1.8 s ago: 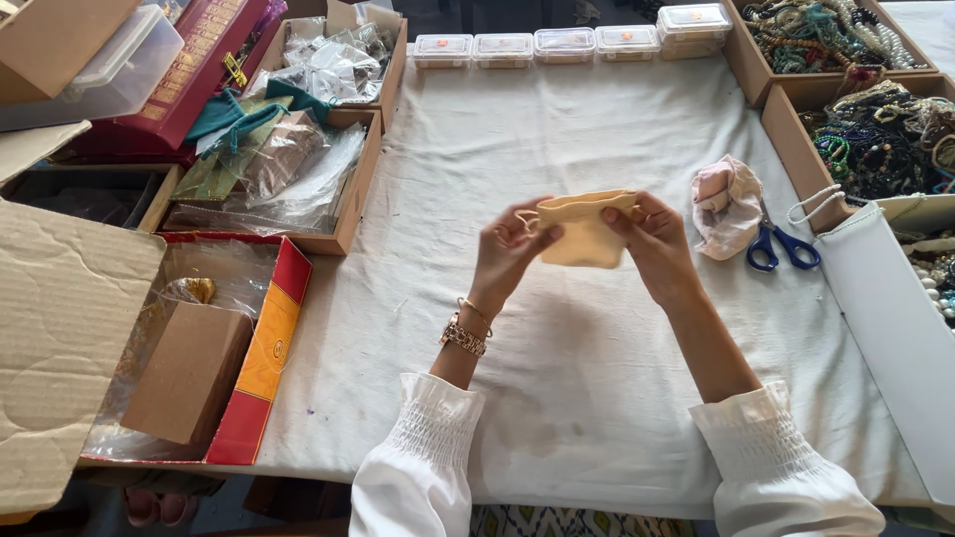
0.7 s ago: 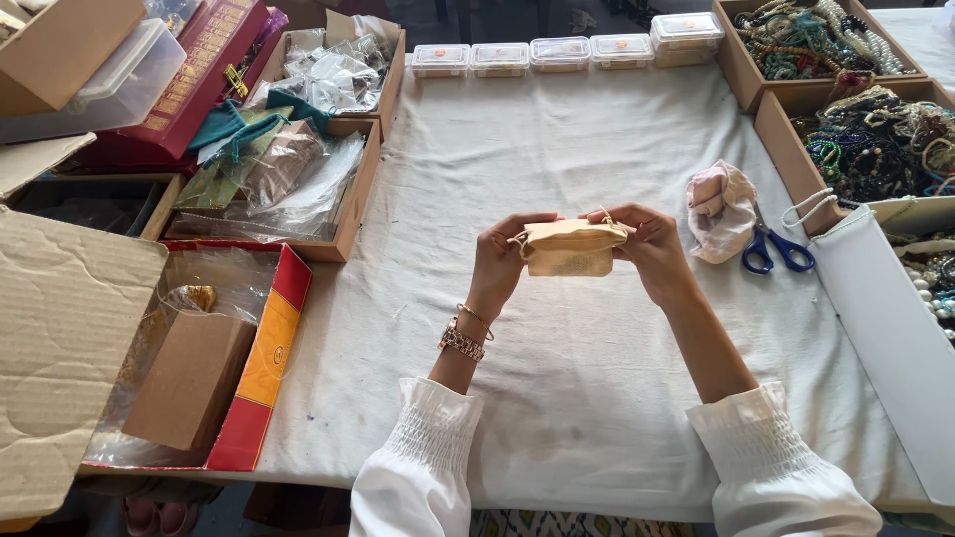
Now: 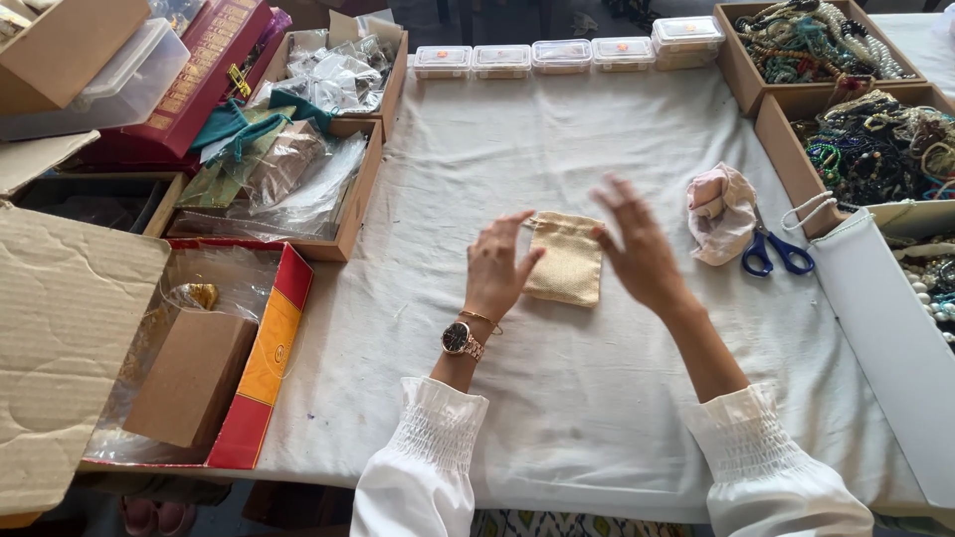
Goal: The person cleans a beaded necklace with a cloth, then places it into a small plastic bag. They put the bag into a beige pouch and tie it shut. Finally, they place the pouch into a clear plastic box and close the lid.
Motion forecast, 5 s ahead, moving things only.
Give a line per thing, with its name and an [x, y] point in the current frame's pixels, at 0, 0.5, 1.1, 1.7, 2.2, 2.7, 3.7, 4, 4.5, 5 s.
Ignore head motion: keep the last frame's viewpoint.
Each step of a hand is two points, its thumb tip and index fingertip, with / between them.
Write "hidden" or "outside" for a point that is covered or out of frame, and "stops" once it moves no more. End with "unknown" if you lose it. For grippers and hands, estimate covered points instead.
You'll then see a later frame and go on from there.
beige drawstring pouch: [566, 260] [568, 257] [561, 241] [567, 239] [574, 252] [577, 257] [563, 244] [562, 246] [564, 246] [582, 232]
left hand: [548, 255]/[529, 213] [563, 272]/[545, 235] [545, 248]/[523, 225] [535, 246]/[535, 234] [526, 245]/[540, 238] [548, 249]/[545, 233] [556, 249]/[550, 237] [556, 250]/[548, 239] [552, 251]/[548, 235] [516, 228]/[513, 211]
right hand: [589, 234]/[594, 194] [602, 237]/[617, 212] [595, 232]/[594, 227] [596, 240]/[595, 226] [608, 232]/[608, 227] [610, 230]/[611, 229] [591, 235]/[582, 215] [583, 250]/[582, 214] [584, 246]/[577, 234] [591, 264]/[570, 236]

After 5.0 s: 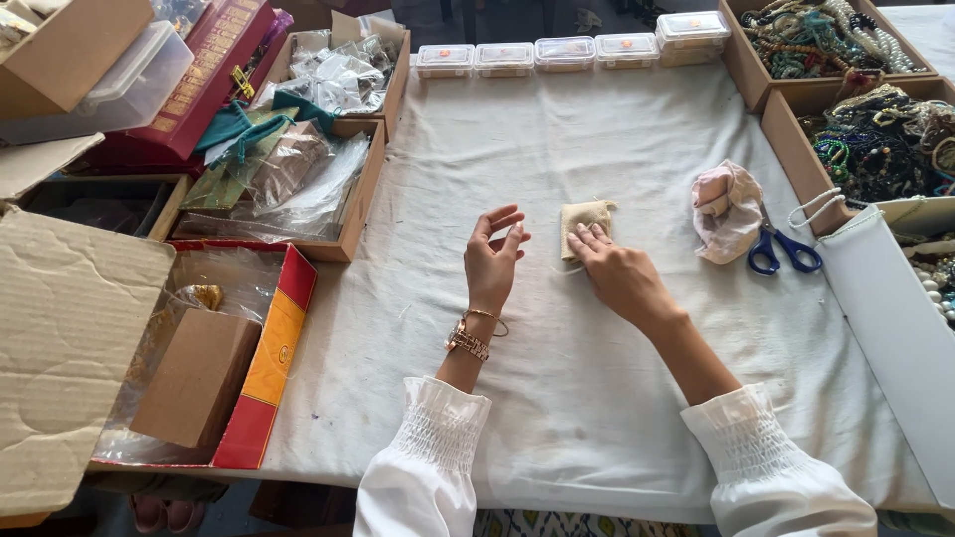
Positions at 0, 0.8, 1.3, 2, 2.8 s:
beige drawstring pouch: [585, 228] [583, 231] [583, 226] [560, 232] [563, 237]
left hand: [519, 226]/[515, 208] [529, 229]/[529, 216] [542, 234]/[527, 214] [548, 240]/[537, 235] [542, 251]/[539, 240]
right hand: [594, 261]/[573, 232] [564, 264]/[586, 205] [609, 221]/[592, 221] [575, 243]/[566, 220] [579, 242]/[575, 225]

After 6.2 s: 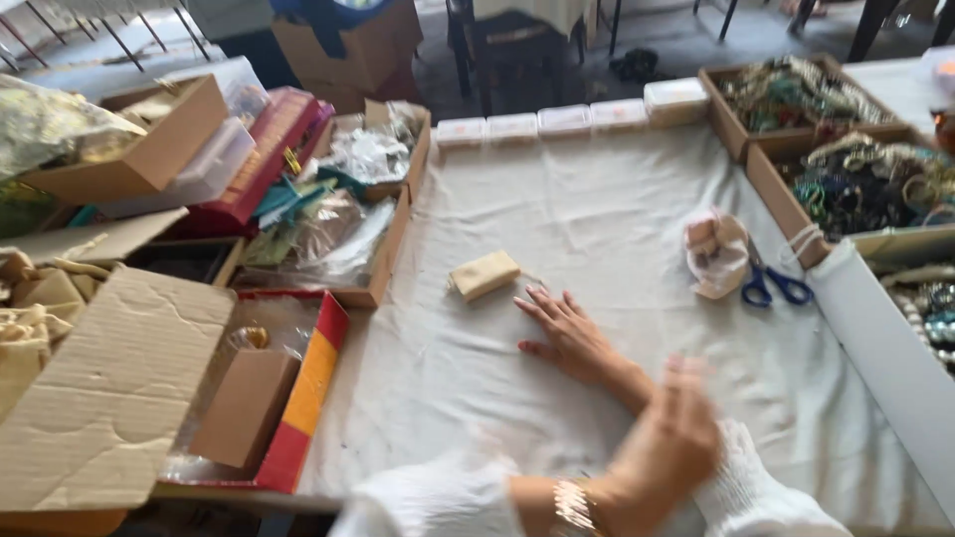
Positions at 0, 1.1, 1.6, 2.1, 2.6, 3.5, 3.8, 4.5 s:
clear hinged plastic box with orange sticker: hidden hidden hidden hidden [574, 294] [566, 272] [586, 258] [572, 249]
right hand: [521, 345]/[521, 299] [514, 338]/[508, 300] [512, 338]/[505, 300] [513, 336]/[508, 299] [622, 240]/[565, 252] [579, 274]/[567, 246] [631, 241]/[588, 231] [598, 265]/[619, 235]

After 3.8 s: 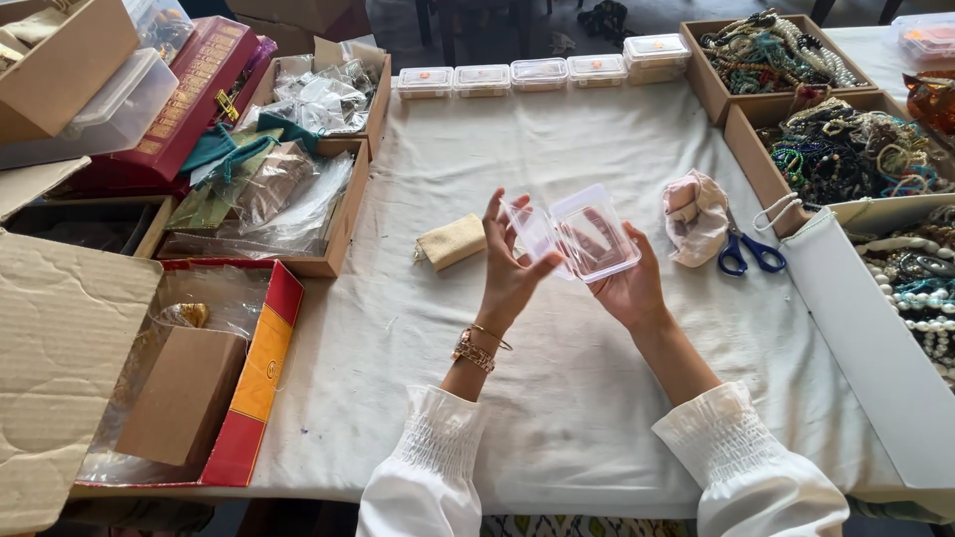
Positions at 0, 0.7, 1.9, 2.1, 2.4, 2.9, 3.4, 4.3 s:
clear hinged plastic box with orange sticker: [583, 239] [568, 229] [568, 242] [566, 241] [567, 245] [551, 245] [559, 243] [562, 241]
pale pink cloth: [695, 218] [695, 218] [627, 223] [629, 219] [542, 260] [547, 262] [544, 259] [552, 259]
left hand: [571, 263]/[502, 190] [559, 244]/[516, 213] [567, 286]/[528, 228] [564, 287]/[521, 226] [551, 280]/[533, 237] [559, 290]/[527, 240] [555, 286]/[532, 238] [557, 283]/[531, 233]
right hand: [630, 223]/[586, 211] [594, 247]/[617, 216] [616, 245]/[614, 231] [634, 236]/[626, 211] [549, 283]/[542, 269] [560, 266]/[552, 251] [546, 281]/[543, 270] [543, 282]/[560, 249]

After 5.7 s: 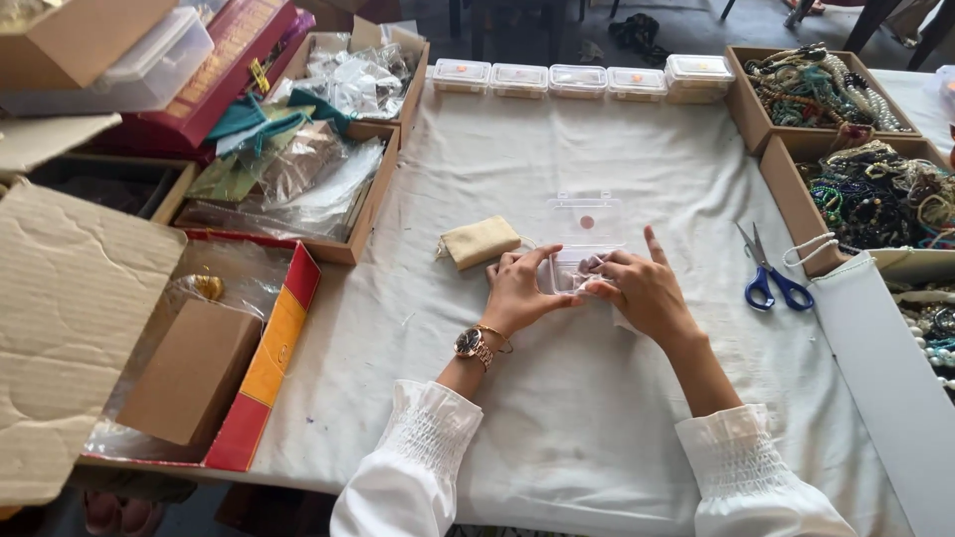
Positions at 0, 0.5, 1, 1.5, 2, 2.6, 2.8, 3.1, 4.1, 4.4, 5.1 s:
pale pink cloth: [594, 267] [583, 274] [583, 281] [563, 277] [565, 274] [568, 280] [584, 280] [579, 281] [633, 282] [587, 284] [573, 282]
right hand: [584, 288]/[591, 273] [574, 291]/[587, 270] [574, 296]/[572, 276] [545, 317]/[564, 287] [570, 283]/[563, 272] [559, 320]/[567, 271] [568, 310]/[597, 277] [565, 305]/[590, 276] [551, 308]/[560, 275] [571, 308]/[587, 270] [566, 298]/[572, 268]

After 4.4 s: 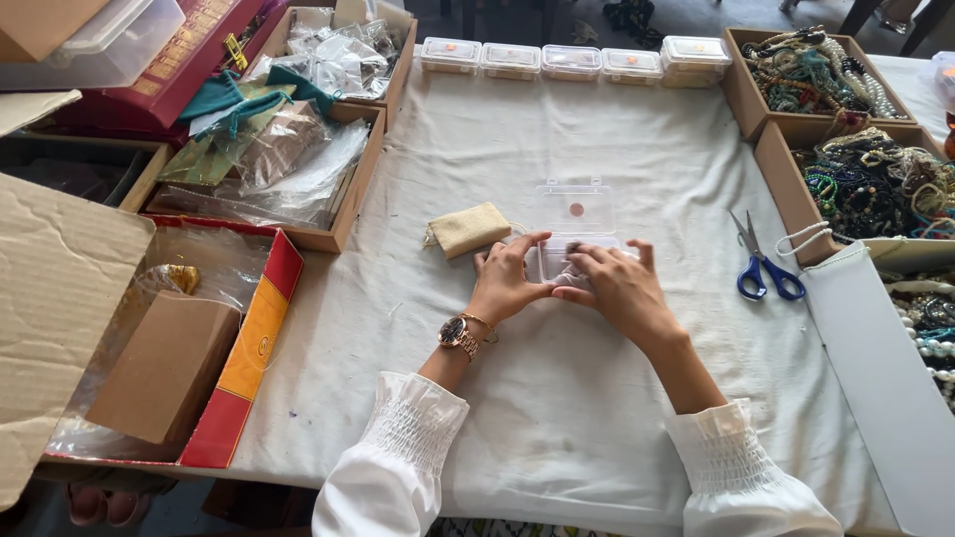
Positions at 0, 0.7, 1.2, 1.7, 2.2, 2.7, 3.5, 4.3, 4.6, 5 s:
pale pink cloth: [571, 273] [557, 271] [567, 259] [623, 268] [621, 271] [572, 268] [570, 268] [580, 266] [561, 270] [592, 272]
right hand: [555, 297]/[572, 259] [550, 287]/[556, 257] [544, 282]/[561, 253] [537, 302]/[552, 266] [543, 306]/[555, 281] [551, 295]/[564, 258] [560, 282]/[564, 260] [563, 270]/[598, 276] [543, 281]/[565, 269] [592, 263]/[593, 256]

